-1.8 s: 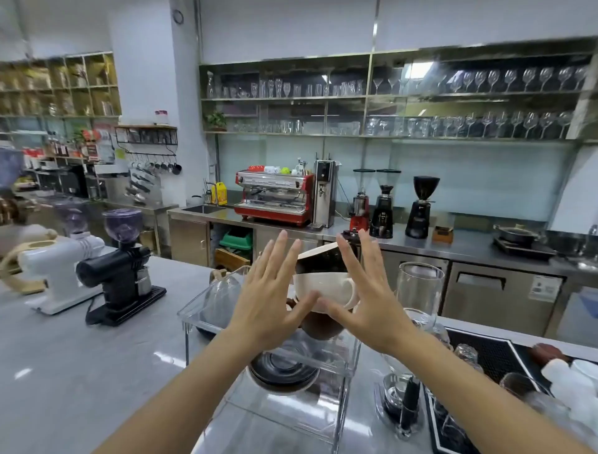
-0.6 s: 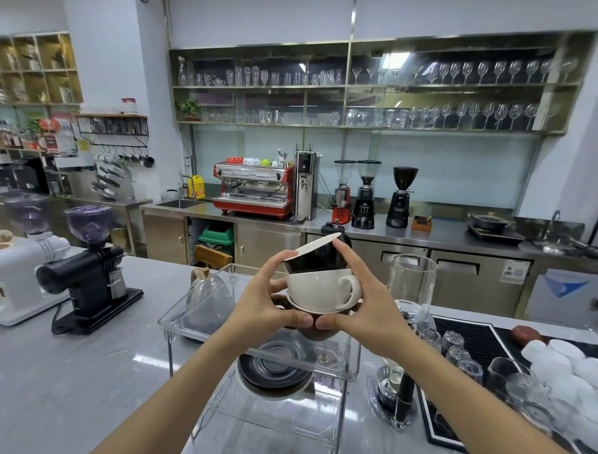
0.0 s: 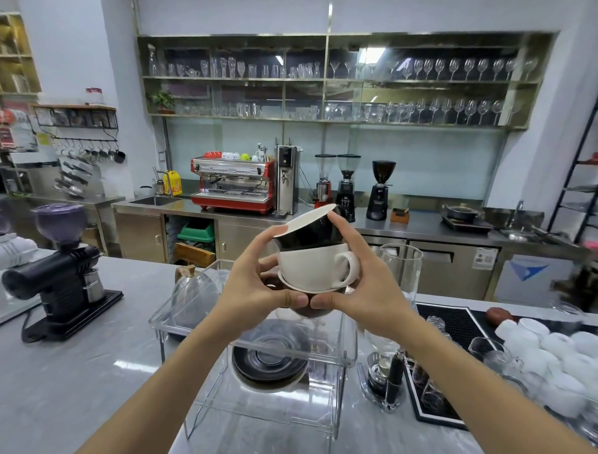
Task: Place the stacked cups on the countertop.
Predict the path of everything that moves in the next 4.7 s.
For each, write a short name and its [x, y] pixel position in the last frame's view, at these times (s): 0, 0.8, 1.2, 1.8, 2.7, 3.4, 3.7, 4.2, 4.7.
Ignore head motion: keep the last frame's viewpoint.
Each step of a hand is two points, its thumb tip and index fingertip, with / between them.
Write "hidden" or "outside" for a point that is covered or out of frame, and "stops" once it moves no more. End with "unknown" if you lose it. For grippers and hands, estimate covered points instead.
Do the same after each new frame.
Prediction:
black cup with white interior: [308, 230] [419, 221] [448, 284] [432, 368] [401, 399] [397, 401] [399, 400] stops
white cup: [313, 267] [424, 267] [456, 330] [444, 414] [412, 447] [407, 449] [408, 447] [408, 442] [408, 442]
brown cup: [311, 304] [426, 310] [458, 369] [410, 427] [377, 453] [370, 450] [372, 449] outside outside
left hand: [306, 303]/[289, 231] [414, 311]/[391, 223] [449, 372]/[426, 294] outside/[415, 378] outside/[387, 409] outside/[385, 408] outside/[385, 403] outside/[383, 405] outside/[373, 453]
right hand: [310, 301]/[329, 215] [423, 305]/[451, 205] [464, 369]/[482, 272] [453, 452]/[460, 361] outside/[418, 394] outside/[419, 400] outside/[421, 398] outside/[438, 408] outside/[420, 447]

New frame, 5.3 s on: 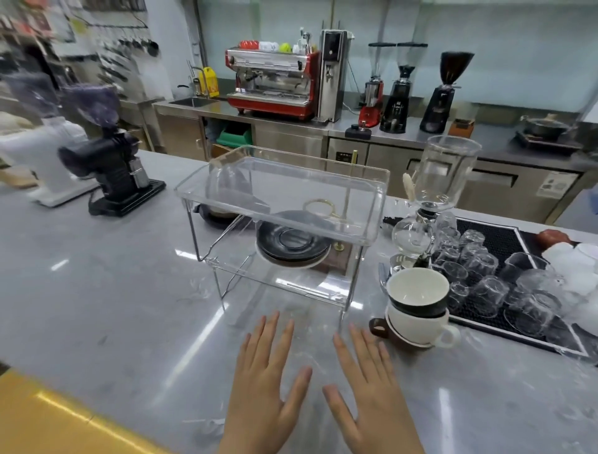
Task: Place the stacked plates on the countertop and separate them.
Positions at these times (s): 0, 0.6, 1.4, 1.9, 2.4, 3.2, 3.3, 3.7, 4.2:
black saucer: [293, 237] [293, 237] [293, 237] [293, 235] [292, 233] [273, 263] [268, 270] [255, 304] [259, 344]
brown saucer: [292, 262] [292, 262] [292, 262] [289, 267] [287, 266] [268, 303] [265, 311] [252, 354] [253, 401]
white saucer: [292, 267] [292, 267] [292, 267] [289, 272] [287, 271] [268, 307] [265, 315] hidden hidden
left hand: [307, 365]/[291, 319] [261, 320]/[252, 279] [268, 226]/[273, 210] [251, 204]/[257, 204] [243, 201]/[253, 199] [201, 235]/[244, 236] [195, 241]/[237, 242] [169, 277]/[219, 272] [172, 313]/[222, 308]
right hand: [327, 384]/[335, 332] [273, 328]/[283, 284] [296, 232]/[321, 211] [338, 225]/[329, 223] [346, 219]/[325, 216] [320, 238]/[314, 227] [316, 245]/[312, 234] [304, 280]/[298, 265] [308, 326]/[299, 308]

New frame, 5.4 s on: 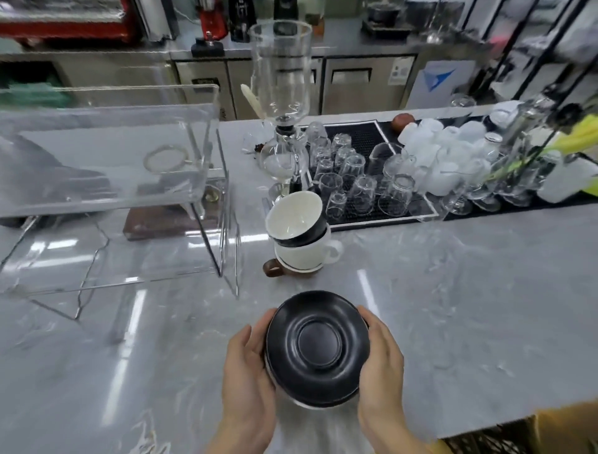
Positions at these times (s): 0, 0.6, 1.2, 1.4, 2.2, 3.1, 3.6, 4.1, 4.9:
black saucer: [318, 346] [396, 297] [397, 258] [392, 252] [386, 247] [390, 245] [388, 247] [398, 248] [407, 295]
brown saucer: [316, 405] [405, 337] [411, 288] [407, 279] [402, 275] [393, 257] stops
white saucer: [316, 408] [394, 350] [398, 304] [394, 297] [388, 292] [384, 285] stops
left hand: [249, 326]/[281, 311] [341, 286]/[355, 275] [358, 254]/[371, 241] [357, 248]/[366, 235] [354, 256]/[350, 239] [368, 255]/[369, 285] [362, 260]/[364, 289] [366, 260]/[367, 284] [378, 306]/[358, 337]
right hand: [371, 323]/[354, 308] [435, 276]/[422, 263] [423, 237]/[409, 229] [417, 231]/[404, 224] [413, 229]/[402, 219] [412, 235]/[433, 253] [410, 239]/[432, 250] [424, 243]/[445, 258] [436, 291]/[460, 314]

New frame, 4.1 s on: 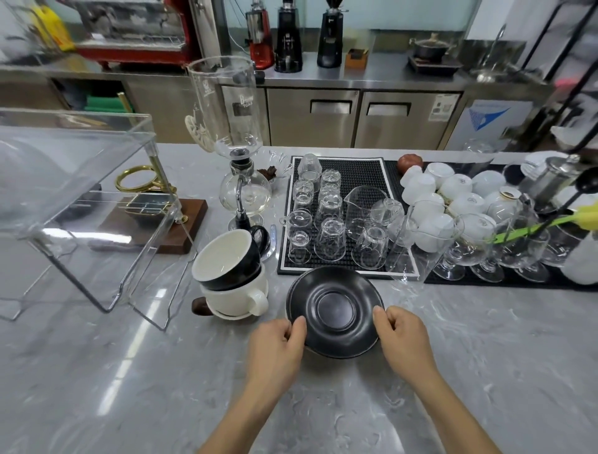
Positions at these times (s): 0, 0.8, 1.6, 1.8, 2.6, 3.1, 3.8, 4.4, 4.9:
black saucer: [335, 312] [323, 371] [213, 418] [198, 417] [193, 415] [189, 416] [190, 411] stops
brown saucer: [316, 324] [316, 324] [316, 324] [316, 324] [316, 324] [316, 324] [316, 324] [316, 324] [330, 306]
left hand: [300, 318]/[286, 348] [280, 382]/[258, 413] [166, 418]/outside [152, 416]/outside [152, 415]/outside [151, 420]/outside [198, 372]/[167, 426] [293, 334]/[277, 383] [305, 315]/[286, 347]
right hand: [377, 308]/[393, 334] [369, 376]/[386, 416] [256, 426]/outside [240, 422]/outside [234, 415]/outside [234, 414]/outside [290, 384]/[306, 435] [362, 336]/[389, 376] [367, 299]/[387, 329]

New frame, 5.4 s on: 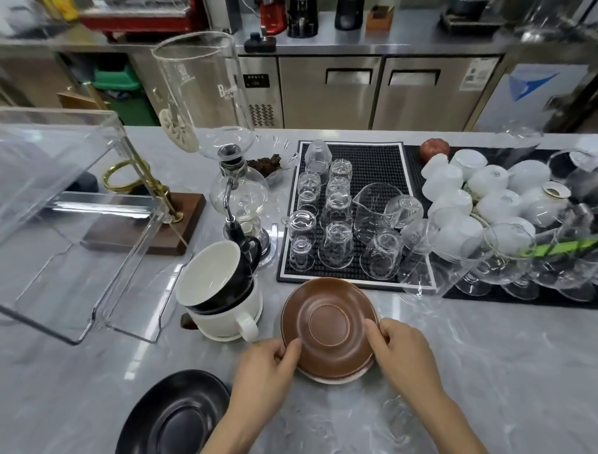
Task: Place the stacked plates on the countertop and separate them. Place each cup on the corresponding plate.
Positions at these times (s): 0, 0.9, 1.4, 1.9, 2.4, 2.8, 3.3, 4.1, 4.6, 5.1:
brown saucer: [330, 327] [336, 400] outside outside outside outside stops
left hand: [299, 339]/[275, 371] [290, 422]/[265, 447] outside outside outside outside outside/[200, 402] [176, 384]/[150, 307] [184, 327]/[166, 257] [210, 313]/[192, 254]
right hand: [366, 321]/[390, 351] [386, 414]/outside outside outside outside outside outside/[278, 389] [197, 392]/[242, 318] [212, 308]/[253, 241] [197, 306]/[248, 228]

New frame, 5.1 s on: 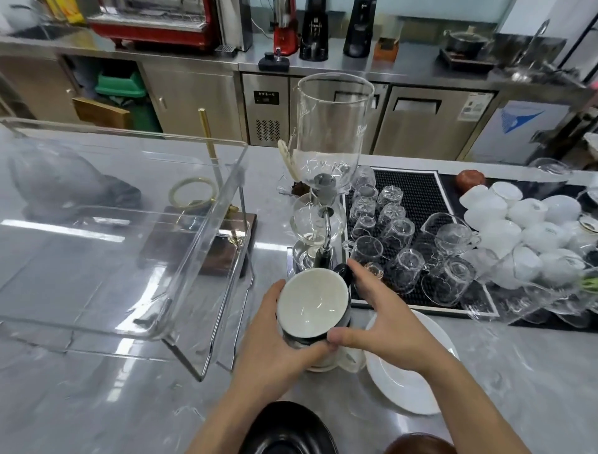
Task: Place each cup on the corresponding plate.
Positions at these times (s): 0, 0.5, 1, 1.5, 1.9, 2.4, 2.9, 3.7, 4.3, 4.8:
black cup with white interior: [314, 304] [314, 303] [316, 318] [319, 400] outside outside [284, 453] outside outside outside
left hand: [340, 345]/[302, 283] [340, 343]/[300, 281] [343, 379]/[301, 295] outside/[300, 372] outside outside/[248, 449] outside outside outside outside
right hand: [327, 339]/[345, 256] [327, 342]/[343, 255] [332, 378]/[351, 265] outside/[357, 345] outside/[339, 418] outside/[314, 451] outside/[332, 443] outside outside outside

